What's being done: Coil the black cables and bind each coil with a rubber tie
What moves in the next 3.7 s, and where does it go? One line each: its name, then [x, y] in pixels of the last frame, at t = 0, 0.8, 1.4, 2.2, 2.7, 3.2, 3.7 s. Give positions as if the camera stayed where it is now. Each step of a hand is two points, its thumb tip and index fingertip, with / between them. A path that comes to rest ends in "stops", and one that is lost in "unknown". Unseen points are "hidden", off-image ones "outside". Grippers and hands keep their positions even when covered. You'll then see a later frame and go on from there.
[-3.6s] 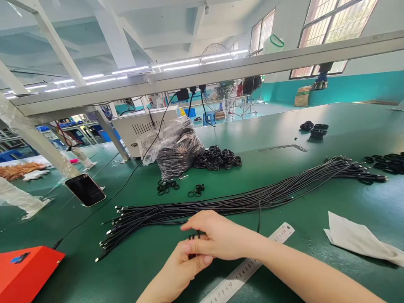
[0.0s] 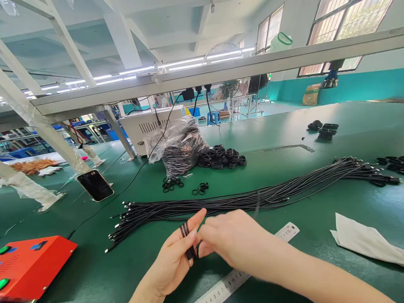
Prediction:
black cable: [189, 240] [168, 231] [185, 235] [165, 225] [184, 231] [194, 241] [197, 244]
left hand: [196, 230]/[202, 217] [170, 212]/[180, 198] [191, 221]/[197, 211] [159, 206]/[165, 191] [191, 220]/[197, 236] [198, 223]/[201, 216] [204, 228]/[208, 226]
right hand: [208, 241]/[208, 242] [199, 255]/[197, 252] [199, 245]/[205, 248] [215, 253]/[212, 260] [196, 218]/[193, 223] [205, 196]/[204, 225] [211, 277]/[201, 251]

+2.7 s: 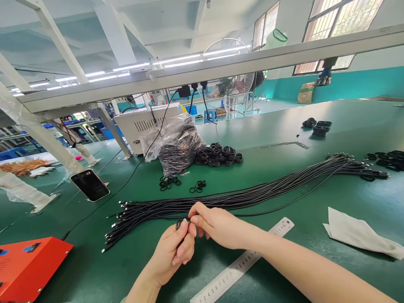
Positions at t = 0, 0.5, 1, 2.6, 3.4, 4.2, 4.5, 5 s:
black cable: [182, 229] [191, 239] [194, 242] [215, 253] [217, 248] [219, 252] [204, 241] [212, 249]
left hand: [188, 218]/[195, 234] [196, 221]/[198, 214] [202, 226]/[205, 224] [226, 260]/[230, 273] [230, 249]/[223, 250] [224, 248]/[215, 220] [204, 227]/[207, 220] [211, 234]/[215, 229]
right hand: [194, 216]/[191, 221] [202, 194]/[201, 223] [209, 273]/[199, 248] [211, 227]/[220, 246] [216, 222]/[223, 233] unknown

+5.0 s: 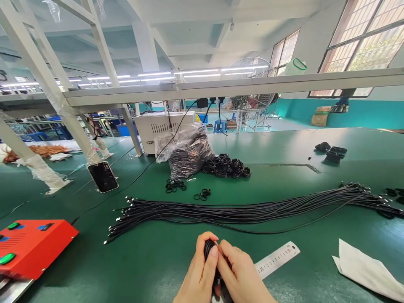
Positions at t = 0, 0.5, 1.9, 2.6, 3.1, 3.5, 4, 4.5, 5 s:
black cable: [211, 259] [212, 257] [217, 259] [217, 256] [218, 259] [227, 289] [222, 285] [215, 282] [221, 268]
left hand: [213, 244]/[217, 239] [216, 246]/[215, 230] [225, 258]/[216, 228] [218, 253]/[216, 267] [228, 265]/[221, 270] [225, 292]/outside [221, 277]/[207, 293] [217, 287]/[217, 265] [217, 256]/[217, 264]
right hand: [213, 246]/[221, 266] [215, 251]/[219, 266] [224, 257]/[216, 242] [222, 253]/[221, 255] [222, 256]/[226, 260] outside outside outside [227, 286]/[240, 292]

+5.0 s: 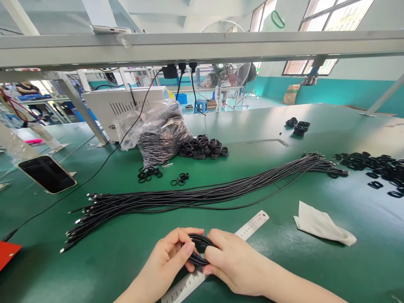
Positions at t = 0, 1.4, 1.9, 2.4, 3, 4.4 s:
black cable: [198, 250] [195, 255] [195, 256] [194, 253] [162, 223] [187, 240]
left hand: [192, 241]/[194, 247] [208, 257]/[206, 254] [206, 263]/[209, 256] [211, 252]/[209, 252] [175, 211]/[174, 217] [191, 246]/[191, 211]
right hand: [204, 265]/[216, 266] [199, 253]/[198, 245] [205, 247]/[187, 232] [203, 248]/[188, 228] [170, 187]/[170, 190] [189, 248]/[194, 227]

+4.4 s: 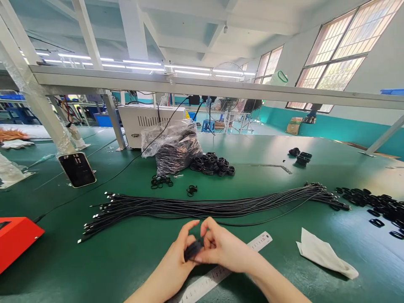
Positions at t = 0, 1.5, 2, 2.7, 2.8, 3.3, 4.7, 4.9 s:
black cable: [194, 249] [195, 238] stops
left hand: [197, 256]/[200, 221] [204, 254]/[198, 216] [203, 257]/[201, 220] [203, 254]/[199, 222] [203, 254]/[199, 223] [202, 250]/[200, 223] [204, 262]/[203, 225] [204, 258]/[200, 223]
right hand: [196, 257]/[201, 238] [199, 225]/[206, 239] [200, 228]/[206, 241] [198, 231]/[207, 240] [198, 231]/[207, 240] [200, 244]/[197, 242] [193, 244]/[206, 250] [195, 243]/[203, 240]

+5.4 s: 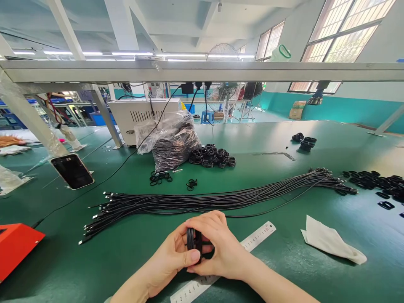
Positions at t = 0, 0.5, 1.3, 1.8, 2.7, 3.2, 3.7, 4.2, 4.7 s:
black cable: [194, 244] [193, 228] [196, 236] [197, 238] [193, 233] [193, 232] [194, 233] [189, 230] [196, 240]
left hand: [200, 249]/[204, 224] [190, 227]/[192, 210] [205, 249]/[202, 216] [206, 253]/[201, 217] [198, 236]/[198, 215] [198, 235]/[197, 213] [199, 235]/[198, 214] [197, 233]/[193, 213] [203, 243]/[201, 218]
right hand: [191, 270]/[183, 225] [204, 216]/[202, 221] [197, 234]/[205, 239] [196, 237]/[207, 239] [193, 250]/[203, 247] [195, 246]/[203, 244] [197, 247]/[207, 244] [191, 246]/[207, 243] [196, 232]/[204, 240]

